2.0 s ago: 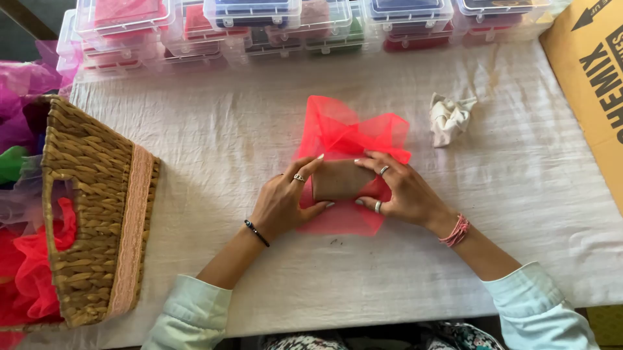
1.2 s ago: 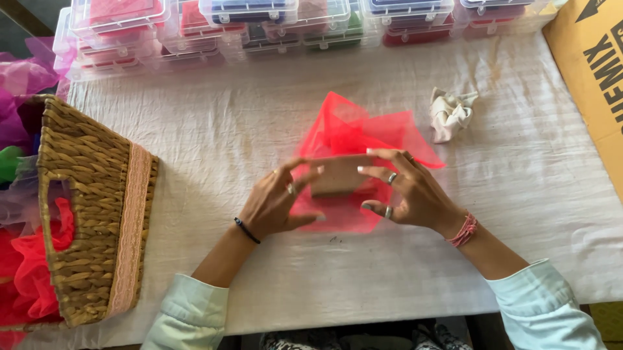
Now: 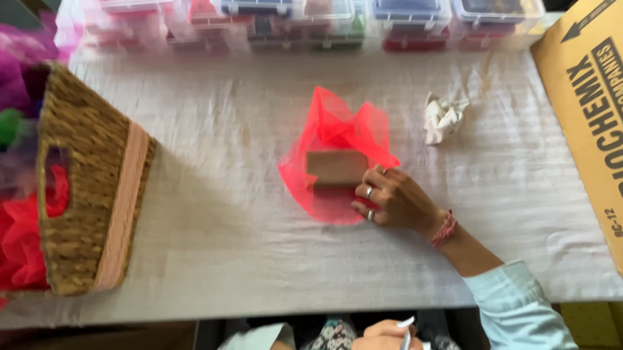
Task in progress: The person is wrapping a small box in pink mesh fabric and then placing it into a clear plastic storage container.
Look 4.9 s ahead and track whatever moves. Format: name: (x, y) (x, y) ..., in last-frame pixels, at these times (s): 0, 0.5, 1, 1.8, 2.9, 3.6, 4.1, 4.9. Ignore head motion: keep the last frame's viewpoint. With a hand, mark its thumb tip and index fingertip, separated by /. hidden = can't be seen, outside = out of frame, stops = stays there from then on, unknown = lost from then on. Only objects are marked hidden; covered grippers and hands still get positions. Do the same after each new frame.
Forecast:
small brown box: (337, 169) (337, 169) (337, 169) (337, 169) (331, 171) (333, 171) (333, 171) (333, 189)
pink mesh fabric: (339, 157) (344, 149) (354, 145) (334, 140) (334, 156) (334, 151) (323, 143) (326, 155)
left hand: (409, 328)/(404, 334) (427, 346)/(419, 330) (394, 158)/(372, 87) (283, 82)/(256, 61) (316, 237)/(318, 199) (312, 170)/(309, 163) (274, 133)/(271, 135) (317, 177)/(311, 172)
right hand: (355, 207)/(360, 196) (372, 197)/(378, 196) (374, 183)/(381, 170) (376, 155)/(384, 127) (350, 194)/(341, 162) (365, 179)/(360, 151) (356, 159)/(365, 155) (359, 177)/(369, 174)

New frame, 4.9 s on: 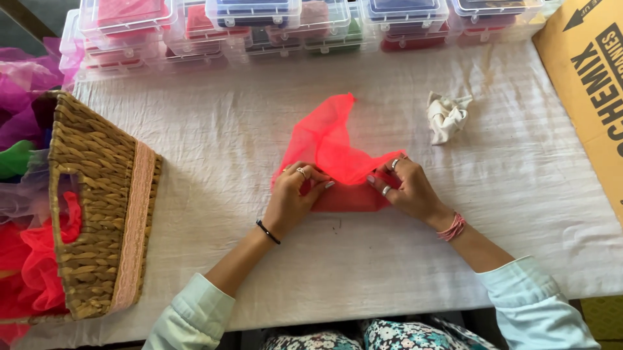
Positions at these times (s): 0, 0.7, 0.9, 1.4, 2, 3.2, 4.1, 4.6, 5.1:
left hand: (328, 184)/(322, 179) (328, 184)/(320, 178) (345, 201)/(329, 175) (302, 153)/(286, 130) (339, 232)/(339, 228) (326, 190)/(316, 180) (321, 152)/(299, 140) (307, 131)/(289, 141) (289, 124)/(279, 129)
right hand: (371, 181)/(381, 176) (369, 191)/(376, 182) (371, 182)/(375, 168) (374, 165)/(371, 153) (367, 219)/(347, 175) (378, 173)/(381, 167) (372, 151)/(398, 138) (391, 135)/(400, 131) (394, 131)/(406, 114)

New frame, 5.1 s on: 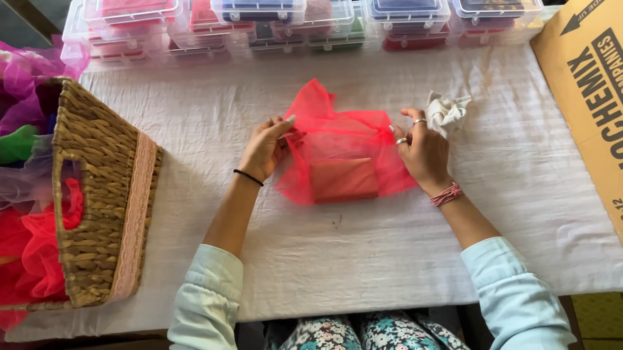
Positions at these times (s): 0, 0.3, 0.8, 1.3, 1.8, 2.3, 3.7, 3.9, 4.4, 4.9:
pink mesh fabric: (341, 151) (343, 151) (345, 144) (341, 142) (353, 157) (351, 164) (361, 162) (352, 165) (355, 154) (346, 144)
left hand: (290, 120)/(280, 125) (305, 127)/(300, 120) (293, 108)/(291, 106) (250, 99)/(248, 93) (323, 120)/(315, 109) (282, 114)/(271, 80) (386, 210)/(377, 166) (356, 160)/(341, 130) (300, 160)/(296, 136) (312, 200)/(321, 189)
right hand: (393, 128)/(405, 112) (384, 124)/(396, 127) (394, 104)/(398, 98) (396, 96)/(409, 90) (351, 141)/(356, 129) (363, 127)/(369, 91) (361, 125)/(369, 94) (362, 128)/(367, 95) (361, 163)/(370, 143) (387, 188)/(387, 187)

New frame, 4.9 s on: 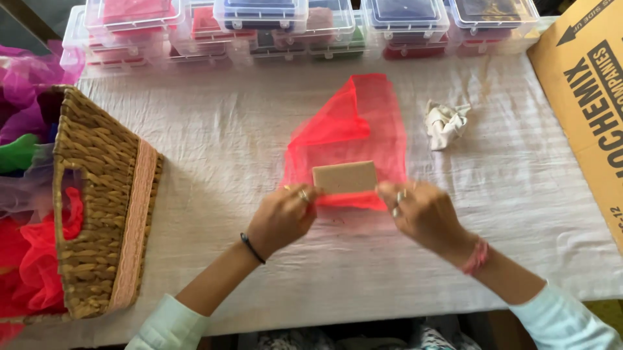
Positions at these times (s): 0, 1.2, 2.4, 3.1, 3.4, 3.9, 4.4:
pink mesh fabric: (348, 151) (342, 153) (342, 151) (334, 150) (334, 146) (337, 145) (341, 151)
left hand: (314, 207)/(323, 196) (357, 210)/(354, 169) (310, 166)/(297, 142) (285, 161)/(277, 135) (283, 158)/(275, 133) (284, 158)/(263, 135) (301, 191)/(289, 164)
right hand: (388, 194)/(388, 194) (359, 163)/(358, 160) (368, 184)/(347, 167) (362, 192)/(352, 170) (355, 170)/(347, 152) (344, 186)/(338, 151) (346, 201)/(334, 153)

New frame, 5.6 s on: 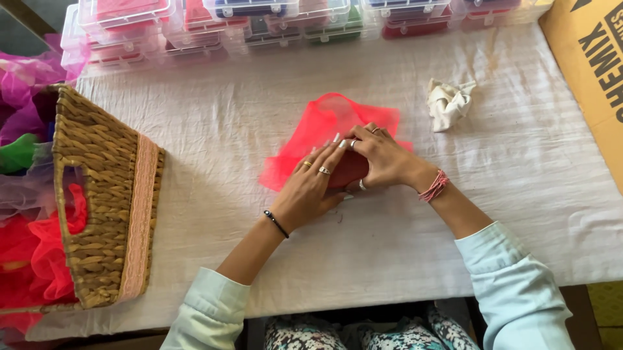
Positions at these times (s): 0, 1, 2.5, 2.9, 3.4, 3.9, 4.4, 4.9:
pink mesh fabric: (333, 144) (332, 144) (338, 155) (362, 165) (345, 172) (334, 172) (338, 163) (344, 163)
left hand: (346, 196)/(344, 144) (301, 162)/(286, 133) (335, 190)/(330, 181) (316, 179)/(328, 169) (274, 206)/(270, 198) (253, 198)/(235, 167) (329, 190)/(337, 154) (319, 184)/(326, 174)
right hand: (358, 184)/(345, 147) (386, 151)/(387, 135) (352, 192)/(343, 175) (350, 196)/(339, 182) (353, 191)/(329, 174) (354, 187)/(331, 173) (350, 190)/(343, 180) (350, 188)/(336, 173)

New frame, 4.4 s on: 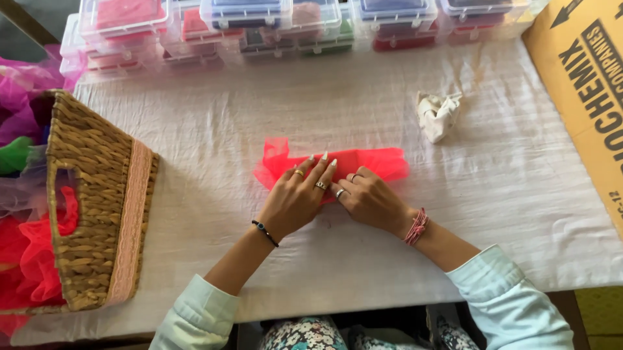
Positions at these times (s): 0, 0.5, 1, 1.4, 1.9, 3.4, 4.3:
small brown box: (333, 170) (334, 171) (334, 170) (333, 166) (331, 162) (345, 188) (345, 179)
pink mesh fabric: (331, 167) (336, 168) (334, 170) (334, 167) (334, 163) (345, 187) (344, 178)
left hand: (321, 193)/(329, 158) (311, 187)/(319, 178) (317, 192)/(314, 183) (306, 180)/(326, 161) (300, 175)/(324, 158) (327, 172)/(335, 161) (334, 204)/(340, 164)
right hand: (342, 194)/(335, 184) (342, 191)/(328, 177) (341, 191)/(326, 177) (344, 186)/(332, 179) (351, 180)/(341, 163) (355, 203)/(353, 170) (354, 200)/(348, 171)

